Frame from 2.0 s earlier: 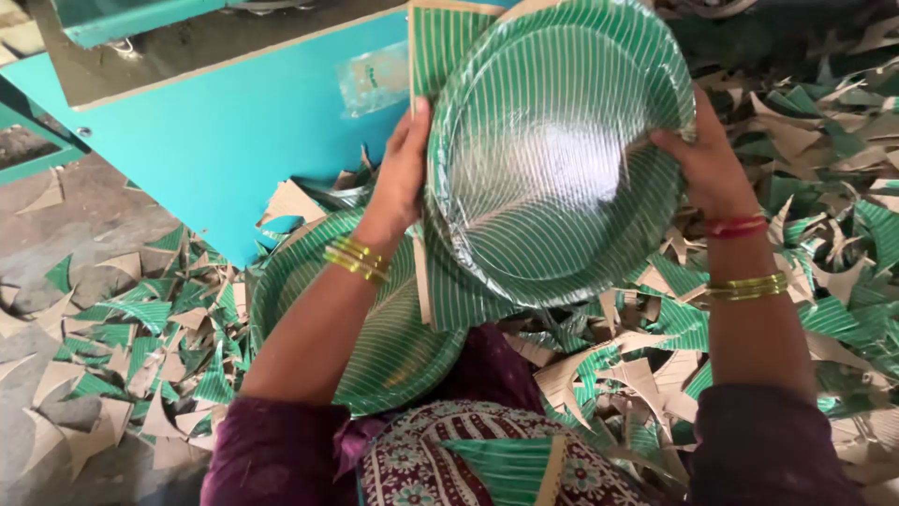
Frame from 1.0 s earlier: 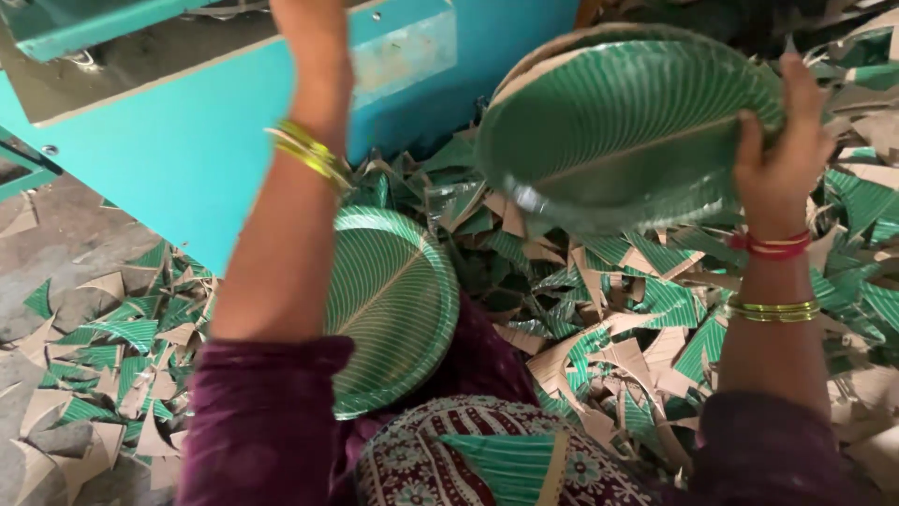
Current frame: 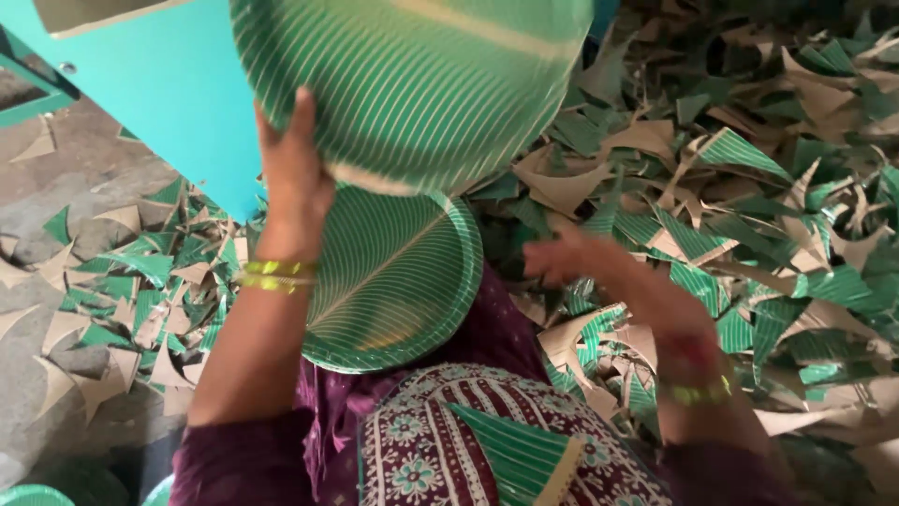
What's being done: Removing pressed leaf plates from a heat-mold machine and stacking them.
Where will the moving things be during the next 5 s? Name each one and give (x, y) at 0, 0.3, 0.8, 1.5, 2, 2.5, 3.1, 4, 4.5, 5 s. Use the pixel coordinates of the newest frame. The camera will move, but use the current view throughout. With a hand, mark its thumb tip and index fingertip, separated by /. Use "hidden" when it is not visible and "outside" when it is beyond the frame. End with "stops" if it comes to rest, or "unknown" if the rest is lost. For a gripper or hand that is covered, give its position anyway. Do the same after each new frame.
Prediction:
stack of green leaf plates: (382, 274) (379, 270) (375, 264) (369, 255) (349, 295) stops
green leaf plates, small bunch: (410, 70) (394, 253) (373, 258) (363, 247) (347, 294) stops
green pressed leaf plate: hidden hidden hidden hidden hidden (395, 172) (423, 216) hidden hidden hidden
green leaf plates, small bunch: hidden hidden hidden hidden hidden outside (461, 98) (513, 144) (481, 175) (489, 185)
triangular green offcut: (527, 453) (508, 451) hidden hidden hidden hidden hidden hidden hidden hidden
left hand: (304, 96)/(283, 73) (299, 241)/(281, 220) (296, 259)/(260, 236) (261, 247)/(235, 225) outside (309, 59)/(287, 47) (316, 124)/(305, 106) (356, 79)/(390, 92) (365, 84)/(392, 93) (344, 142)/(302, 115)
right hand: (597, 301)/(538, 249) (566, 500)/outside (614, 189)/(675, 161) (488, 217)/(488, 182) outside outside (559, 121)/(552, 105) (618, 171)/(632, 127) (594, 177)/(609, 116) (588, 187)/(607, 124)

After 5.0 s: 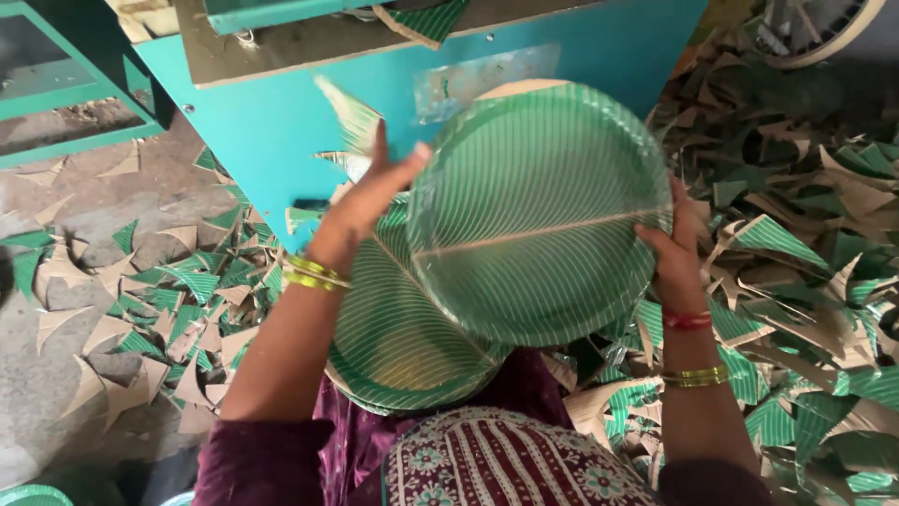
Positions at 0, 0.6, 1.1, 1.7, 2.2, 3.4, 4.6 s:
stack of green leaf plates: (407, 330) (407, 330) (441, 302) (413, 292) (424, 303) (433, 285) (433, 285)
green leaf plates, small bunch: (541, 214) (373, 162) (440, 296) (420, 289) (428, 307) (433, 285) (433, 285)
left hand: (419, 153)/(376, 126) (276, 176)/(250, 148) (355, 269)/(328, 243) (338, 262)/(317, 248) (339, 286)/(320, 249) (325, 158)/(342, 139) (439, 157)/(437, 143)
right hand: (640, 229)/(665, 172) (804, 248)/(796, 238) (549, 271)/(555, 230) (500, 264)/(502, 222) (557, 153)/(581, 108) (485, 117)/(479, 98) outside

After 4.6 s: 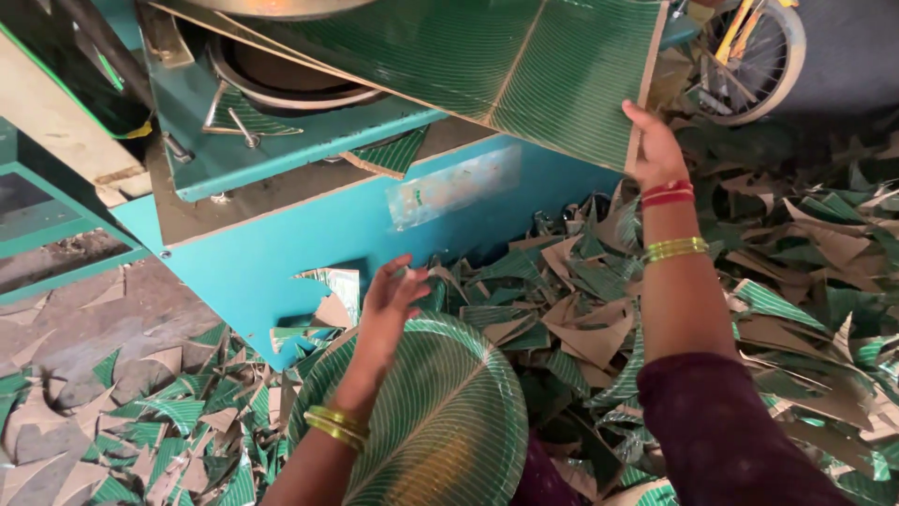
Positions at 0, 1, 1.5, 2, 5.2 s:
green leaf-print sheets: (492, 63) (439, 290) (446, 281) (459, 233) (380, 54)
left hand: (411, 277)/(409, 259) (325, 313)/(312, 264) (326, 281)/(311, 243) (191, 215)/(227, 198) (212, 122)/(214, 93)
right hand: (628, 102)/(616, 93) (643, 236)/(613, 223) (579, 239)/(570, 215) (605, 231)/(624, 204) unknown

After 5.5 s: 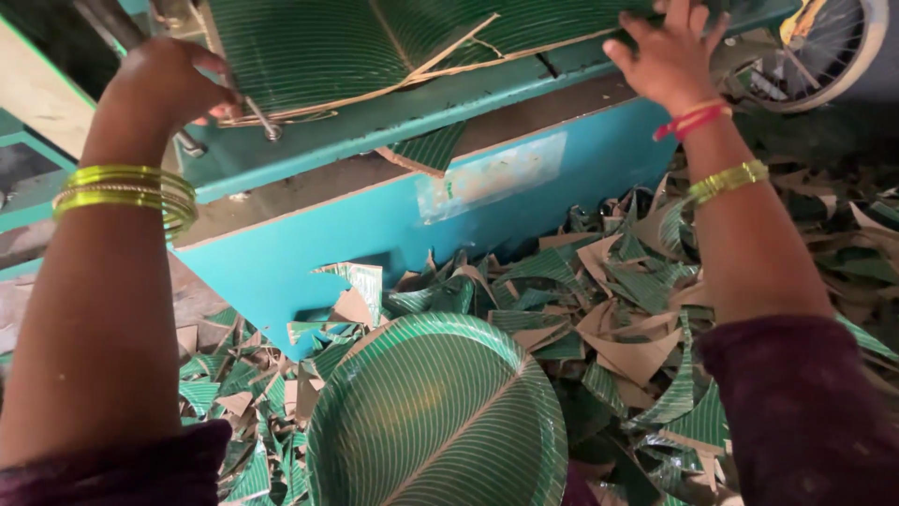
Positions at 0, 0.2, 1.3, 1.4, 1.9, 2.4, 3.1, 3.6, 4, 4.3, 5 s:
stack of green leaf plates: (437, 426) (437, 426) (441, 419) (436, 418) outside outside stops
green leaf-print sheets: (414, 42) (480, 107) stops
left hand: (217, 111)/(213, 63) (193, 144)/(166, 105) (358, 428)/(333, 415) (343, 435)/(326, 413) outside outside outside (377, 464)/(325, 445) (405, 469)/(373, 433) (405, 468)/(375, 434) (402, 407)/(392, 381)
right hand: (617, 47)/(627, 20) (568, 128)/(572, 94) (557, 368)/(536, 352) (569, 371)/(534, 347) (480, 393)/(450, 369) (462, 399)/(435, 385) (485, 412)/(475, 382) (522, 408)/(525, 374) (477, 412)/(469, 372) (431, 260)/(423, 238) (575, 331)/(577, 315)

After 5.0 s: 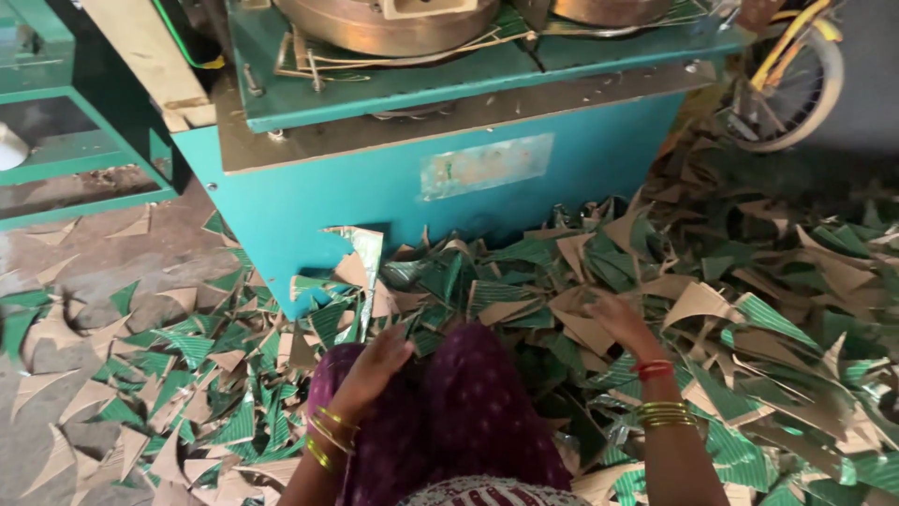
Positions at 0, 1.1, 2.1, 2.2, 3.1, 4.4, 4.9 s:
green leaf plates, small bunch: hidden (664, 88) (510, 252) (533, 226) (468, 209) (279, 397) (34, 387)
left hand: (409, 346)/(403, 325) (393, 186)/(357, 165) (381, 279)/(375, 266) (382, 266)/(349, 241) (341, 274)/(331, 261) (235, 502)/outside outside
right hand: (589, 304)/(593, 290) (746, 106)/(764, 103) (596, 257)/(625, 220) (625, 241)/(660, 207) (661, 346)/(661, 335) (501, 354)/(495, 337) (520, 365)/(520, 355)

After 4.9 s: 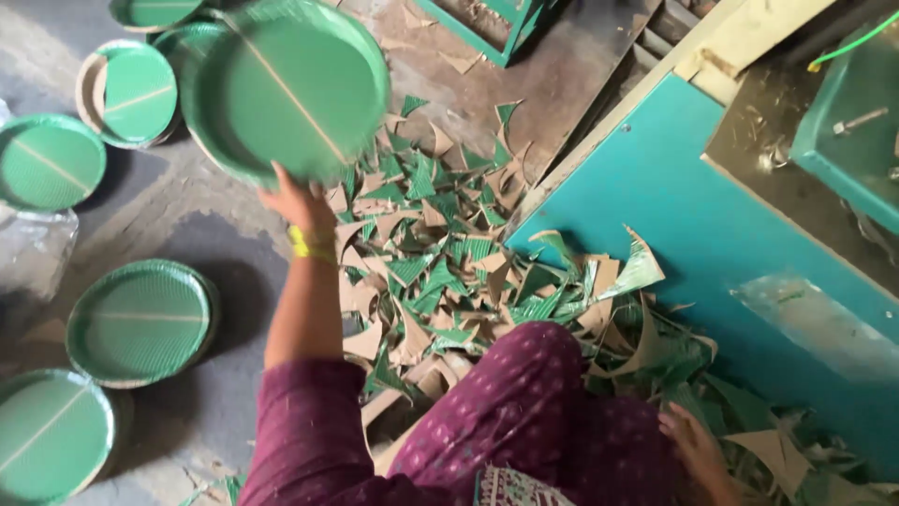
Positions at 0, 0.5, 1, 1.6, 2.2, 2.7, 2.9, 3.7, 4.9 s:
green leaf plates, small bunch: (287, 91) (293, 33) stops
green pressed leaf plate: hidden hidden hidden (843, 226) (744, 241) hidden hidden hidden hidden
green leaf plates, small bunch: hidden hidden outside outside (731, 352) outside outside (654, 342) (588, 363)
long green and brown trim strip: hidden hidden hidden (776, 65) (748, 189) (756, 229) (670, 322) hidden hidden
brown corner offcut: hidden hidden hidden outside (851, 473) outside outside hidden hidden
left hand: (273, 168)/(262, 176) (390, 101)/(400, 111) (821, 206)/(770, 205) (707, 230)/(707, 185) (664, 267)/(671, 234) (804, 126)/(779, 123) (745, 220)/(721, 209) (598, 286)/(588, 271) (530, 304)/(523, 279)
right hand: (672, 412)/(668, 401) (704, 424)/(703, 421) outside outside (888, 469)/outside (864, 488)/outside outside outside outside

